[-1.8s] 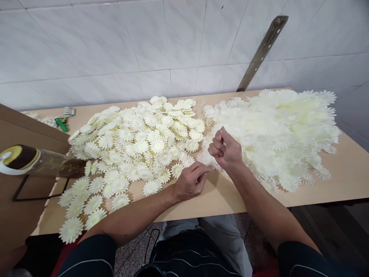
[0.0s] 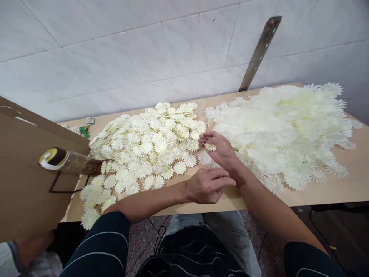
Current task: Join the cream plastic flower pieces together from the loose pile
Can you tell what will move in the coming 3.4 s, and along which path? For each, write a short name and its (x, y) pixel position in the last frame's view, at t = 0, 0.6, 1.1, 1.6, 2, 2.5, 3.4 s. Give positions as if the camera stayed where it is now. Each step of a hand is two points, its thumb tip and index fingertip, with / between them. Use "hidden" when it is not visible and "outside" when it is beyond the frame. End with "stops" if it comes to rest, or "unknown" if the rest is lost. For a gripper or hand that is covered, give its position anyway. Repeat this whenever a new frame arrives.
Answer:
cream plastic flower head: (210, 147) (208, 147) (201, 144) (194, 147) (196, 148) (194, 145) (195, 150)
left hand: (221, 182)/(234, 184) (211, 147)/(204, 150) (201, 138)/(197, 151) unknown
right hand: (204, 143)/(207, 136) (203, 141)/(203, 133) (196, 145)/(194, 137) (189, 156)/(187, 139) (195, 143)/(193, 143) (192, 148)/(188, 139) (203, 139)/(200, 124)

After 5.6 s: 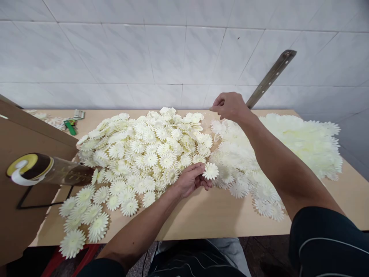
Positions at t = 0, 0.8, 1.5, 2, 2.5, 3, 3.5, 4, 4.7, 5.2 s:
cream plastic flower head: (211, 171) (207, 165) (209, 165) (208, 166) (208, 165) (206, 165) (202, 172) (202, 173) (199, 175) (201, 177)
thin white petal layer: hidden hidden hidden hidden hidden hidden (222, 157) (213, 163) (221, 163) (231, 157)
left hand: (208, 165)/(207, 172) (210, 163)/(205, 161) (209, 163)/(204, 165) (208, 162)/(203, 167) (207, 162)/(201, 165) (204, 159)/(199, 163) (212, 166)/(202, 166) (210, 165)/(205, 163) (207, 161)/(198, 165) (210, 164)/(201, 167)

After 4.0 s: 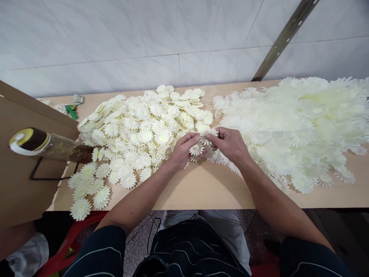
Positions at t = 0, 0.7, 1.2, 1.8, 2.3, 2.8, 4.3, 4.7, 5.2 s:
cream plastic flower head: (197, 147) (194, 149) (196, 151) (196, 152) (197, 152) (197, 152) (198, 153) (199, 153) (207, 148)
thin white petal layer: (209, 136) (216, 134) (229, 128) (236, 136) (237, 133) (244, 126) hidden hidden hidden
left hand: (205, 137)/(201, 138) (201, 133)/(194, 140) (204, 136)/(197, 142) (207, 138)/(199, 144) (206, 138)/(199, 144) (209, 139)/(199, 144) (210, 140)/(200, 145) (210, 141)/(202, 147) (209, 140)/(202, 147)
right hand: (201, 134)/(212, 141) (216, 129)/(225, 144) (222, 128)/(236, 143) (231, 133)/(238, 144) (228, 134)/(233, 143) (244, 127)/(239, 131) (273, 112)/(269, 125) (288, 118)/(292, 116) (215, 137)/(215, 134)

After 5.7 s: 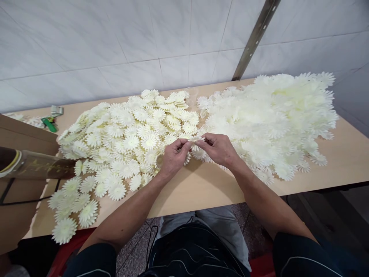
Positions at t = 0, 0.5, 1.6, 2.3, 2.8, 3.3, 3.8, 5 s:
cream plastic flower head: (194, 146) (193, 149) (184, 154) (195, 149) (195, 147) (197, 147) (193, 152) (189, 154)
left hand: (194, 141)/(191, 145) (197, 141)/(190, 146) (191, 137)/(184, 144) (196, 143)/(194, 146) (196, 144)/(193, 146) (196, 144)/(192, 145) (199, 145)/(193, 148) (196, 142)/(190, 145)
right hand: (193, 139)/(205, 148) (192, 141)/(202, 151) (214, 134)/(218, 144) (192, 143)/(197, 147) (192, 144)/(200, 147) (191, 142)/(205, 152) (189, 144)/(213, 152) (232, 130)/(232, 129)

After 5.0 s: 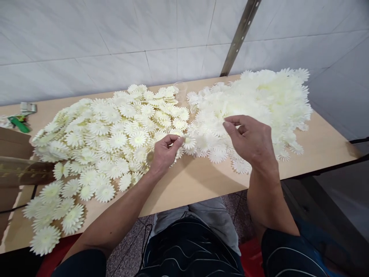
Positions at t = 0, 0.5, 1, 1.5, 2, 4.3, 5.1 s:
left hand: (186, 137)/(181, 140) (184, 137)/(182, 141) (185, 139)/(184, 143) (189, 139)/(186, 146) (187, 140)/(183, 147) (193, 143)/(184, 148) (185, 141)/(184, 141)
right hand: (220, 123)/(220, 123) (180, 138)/(191, 145) (179, 144)/(195, 149) (181, 144)/(199, 147) (190, 151)/(194, 151) (213, 127)/(222, 145) (206, 129)/(207, 134)

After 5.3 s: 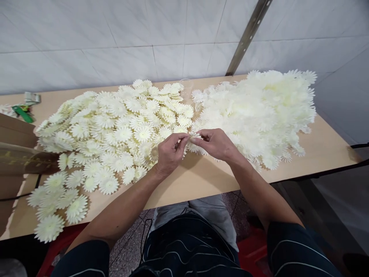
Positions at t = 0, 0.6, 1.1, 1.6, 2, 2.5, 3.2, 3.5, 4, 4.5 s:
cream plastic flower head: (191, 142) (188, 142) (186, 142) (176, 133) (182, 142) (186, 143) (189, 146) (195, 150) stops
thin white petal layer: hidden hidden hidden hidden hidden (240, 132) (239, 136) (216, 134) (199, 136) (202, 140)
left hand: (189, 137)/(189, 138) (188, 127)/(187, 135) (191, 133)/(185, 138) (179, 123)/(174, 129) (186, 129)/(182, 135) (191, 134)/(186, 139) (194, 137)/(188, 142) (199, 144)/(197, 138) (193, 142)/(195, 141) (196, 143)/(195, 146)
right hand: (186, 139)/(197, 146) (188, 134)/(201, 142) (186, 138)/(200, 145) (195, 135)/(208, 145) (215, 128)/(219, 137) (233, 128)/(239, 143) (236, 128)/(243, 146) (209, 133)/(213, 134) (194, 136)/(201, 135) (200, 136)/(204, 135)

